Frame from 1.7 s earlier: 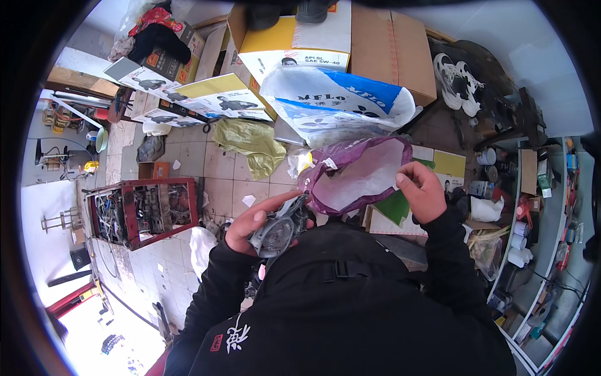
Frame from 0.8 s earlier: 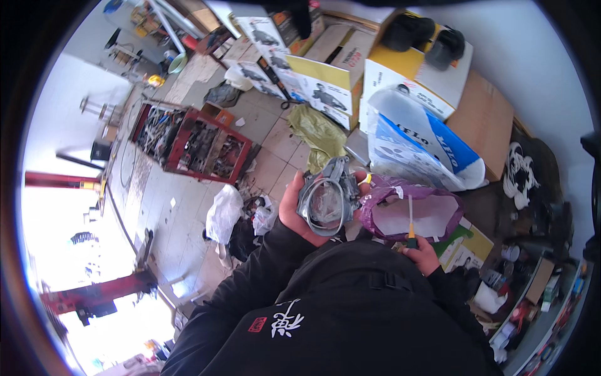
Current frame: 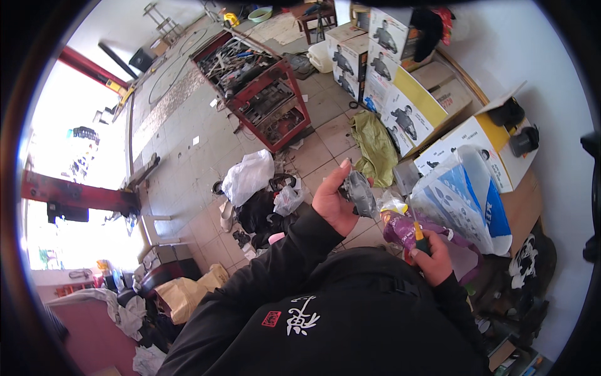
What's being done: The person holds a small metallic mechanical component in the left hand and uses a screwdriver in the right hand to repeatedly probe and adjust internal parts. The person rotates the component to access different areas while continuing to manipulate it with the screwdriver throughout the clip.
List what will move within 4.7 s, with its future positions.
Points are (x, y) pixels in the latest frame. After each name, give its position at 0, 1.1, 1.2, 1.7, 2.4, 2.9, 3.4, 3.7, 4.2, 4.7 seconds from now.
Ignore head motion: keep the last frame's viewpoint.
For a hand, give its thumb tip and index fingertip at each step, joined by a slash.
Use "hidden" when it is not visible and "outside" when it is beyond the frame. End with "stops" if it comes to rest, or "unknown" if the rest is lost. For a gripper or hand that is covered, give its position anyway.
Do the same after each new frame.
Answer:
metal lamp component with glass lens: (359, 193) (283, 188) (279, 186) (263, 176) (248, 177) (289, 199) (306, 197) (314, 190) (324, 189) (324, 186)
yellow and green handled screwdriver: (420, 237) (359, 214) (361, 211) (364, 211) (356, 204) (317, 162) (315, 214) (337, 217) (362, 221) (365, 222)
left hand: (339, 162)/(356, 169) (256, 159)/(307, 147) (244, 154)/(303, 142) (220, 148)/(280, 130) (213, 160)/(267, 129) (268, 179)/(317, 150) (278, 186)/(327, 167) (312, 233)/(324, 154) (317, 226)/(301, 132) (320, 226)/(290, 132)
right hand: (414, 252)/(415, 234) (370, 233)/(367, 207) (372, 231)/(368, 204) (373, 233)/(370, 205) (361, 230)/(360, 206) (308, 187)/(315, 183) (330, 209)/(318, 178) (344, 195)/(329, 181) (356, 193)/(350, 182) (359, 195)/(353, 187)

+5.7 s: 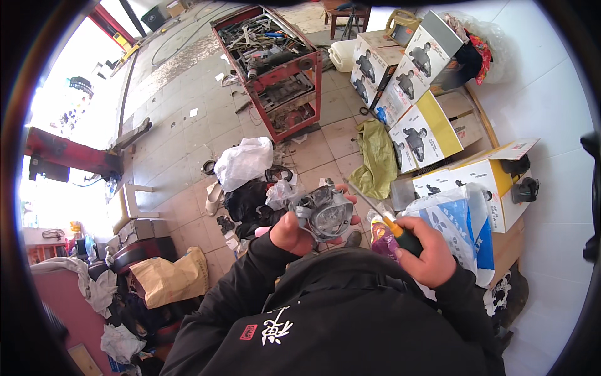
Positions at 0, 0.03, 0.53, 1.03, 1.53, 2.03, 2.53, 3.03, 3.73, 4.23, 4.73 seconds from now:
metal lamp component with glass lens: (324, 212) (323, 212) (316, 224) (327, 221) (328, 215) (328, 213) (311, 194) (309, 181) (267, 92) (266, 54) (267, 46)
yellow and green handled screwdriver: (393, 228) (392, 230) (383, 246) (385, 249) (386, 238) (390, 241) (404, 225) (414, 200) (346, 80) (279, 39) (279, 42)
left hand: (281, 217)/(343, 186) (283, 222)/(341, 184) (309, 268)/(326, 177) (334, 270)/(338, 177) (340, 259)/(339, 173) (328, 271)/(336, 163) (277, 186)/(321, 159) (264, 167)/(311, 150) (231, 85)/(269, 78) (237, 56)/(260, 49) (242, 51)/(252, 49)
right hand: (399, 248)/(400, 222) (400, 251)/(399, 224) (394, 271)/(388, 238) (399, 271)/(383, 252) (389, 260)/(389, 228) (391, 263)/(387, 238) (400, 247)/(401, 227) (408, 218)/(408, 206) (354, 100)/(357, 96) (287, 52)/(287, 48) (258, 36)/(256, 35)

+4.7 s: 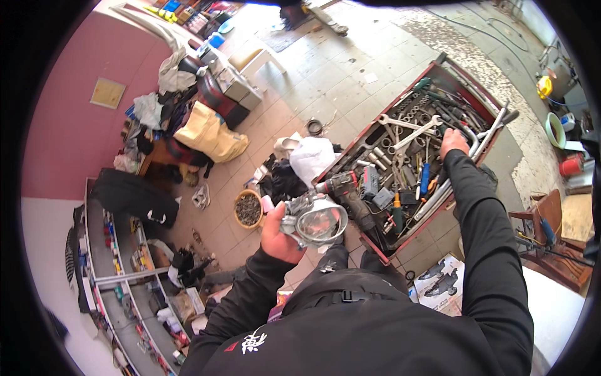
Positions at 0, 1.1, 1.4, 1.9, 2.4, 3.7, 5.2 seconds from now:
metal lamp component with glass lens: (316, 220) (239, 194) (224, 196) (234, 201) (241, 201) (281, 233) (277, 232)
long screwdriver with dark green handle: hidden (320, 226) (285, 242) (288, 227) (289, 230) (317, 228) (321, 214)
left hand: (279, 201)/(315, 196) (224, 177)/(245, 184) (209, 183)/(231, 186) (221, 186)/(240, 192) (230, 185)/(247, 191) (272, 205)/(287, 218) (269, 200)/(279, 215)
right hand: (447, 139)/(450, 133) (319, 260)/(328, 238) (294, 259)/(288, 240) (301, 243)/(286, 227) (303, 245)/(288, 232) (327, 232)/(328, 220) (321, 226)/(335, 211)

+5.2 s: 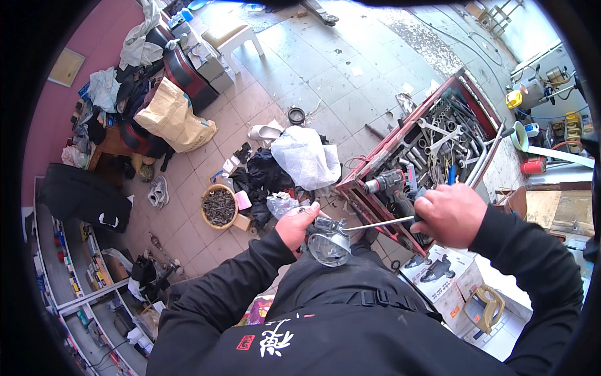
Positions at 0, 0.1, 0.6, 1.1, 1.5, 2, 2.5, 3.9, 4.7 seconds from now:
metal lamp component with glass lens: (328, 241) (328, 240) (338, 228) (331, 231) (320, 228) (302, 219) (308, 218) (236, 179) (225, 181)
long screwdriver with dark green handle: (413, 218) (417, 223) (423, 233) (412, 230) (404, 227) (413, 220) (420, 222) (305, 196) (314, 183)
left hand: (314, 202)/(327, 219) (316, 202)/(328, 219) (320, 196)/(336, 209) (333, 215)/(332, 213) (321, 213)/(317, 212) (300, 206)/(302, 200) (313, 211)/(310, 202) (240, 165)/(226, 167) (204, 164)/(210, 165)
right hand: (416, 230)/(429, 214) (418, 236)/(433, 221) (417, 246)/(435, 237) (411, 242)/(424, 232) (402, 243)/(411, 227) (411, 234)/(423, 220) (421, 236)/(437, 224) (299, 201)/(317, 203) (306, 195)/(319, 195)

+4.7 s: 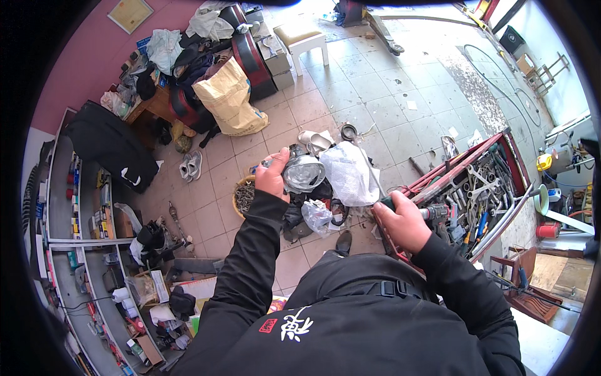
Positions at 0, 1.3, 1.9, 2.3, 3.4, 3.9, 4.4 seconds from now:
metal lamp component with glass lens: (299, 173) (348, 181) (363, 187) (366, 197) (357, 209) (328, 193) (327, 199)
long screwdriver with dark green handle: (384, 197) (385, 166) (391, 199) (404, 198) (403, 207) (410, 249) (410, 251)
left hand: (284, 150)/(287, 153) (355, 213)/(323, 167) (378, 204)/(359, 173) (386, 229)/(353, 170) (332, 170)/(341, 185) (314, 163)/(311, 167) (324, 173)/(312, 179)
right hand: (376, 206)/(384, 209) (367, 183)/(378, 178) (378, 211)/(386, 202) (386, 213)/(390, 209) (388, 226)/(396, 214) (410, 261)/(416, 244) (409, 264)/(418, 251)

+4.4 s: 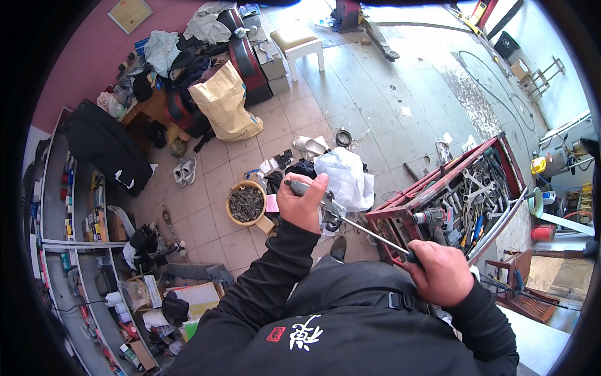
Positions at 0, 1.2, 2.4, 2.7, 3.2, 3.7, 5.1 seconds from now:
metal lamp component with glass lens: (324, 202) (320, 266) (324, 265) (327, 269) (325, 268) (327, 254) (265, 201)
long screwdriver with dark green handle: (408, 254) (394, 270) (399, 267) (401, 275) (401, 269) (398, 268) (370, 226)
left hand: (321, 176)/(309, 182) (313, 239)/(314, 253) (315, 235)/(315, 248) (322, 239)/(319, 252) (322, 240)/(320, 252) (321, 223)/(322, 237) (234, 176)/(247, 192)
right hand: (408, 267)/(416, 253) (394, 276)/(404, 274) (400, 277)/(416, 272) (400, 282)/(417, 278) (405, 277)/(417, 265) (400, 279)/(412, 269) (374, 243)/(388, 232)

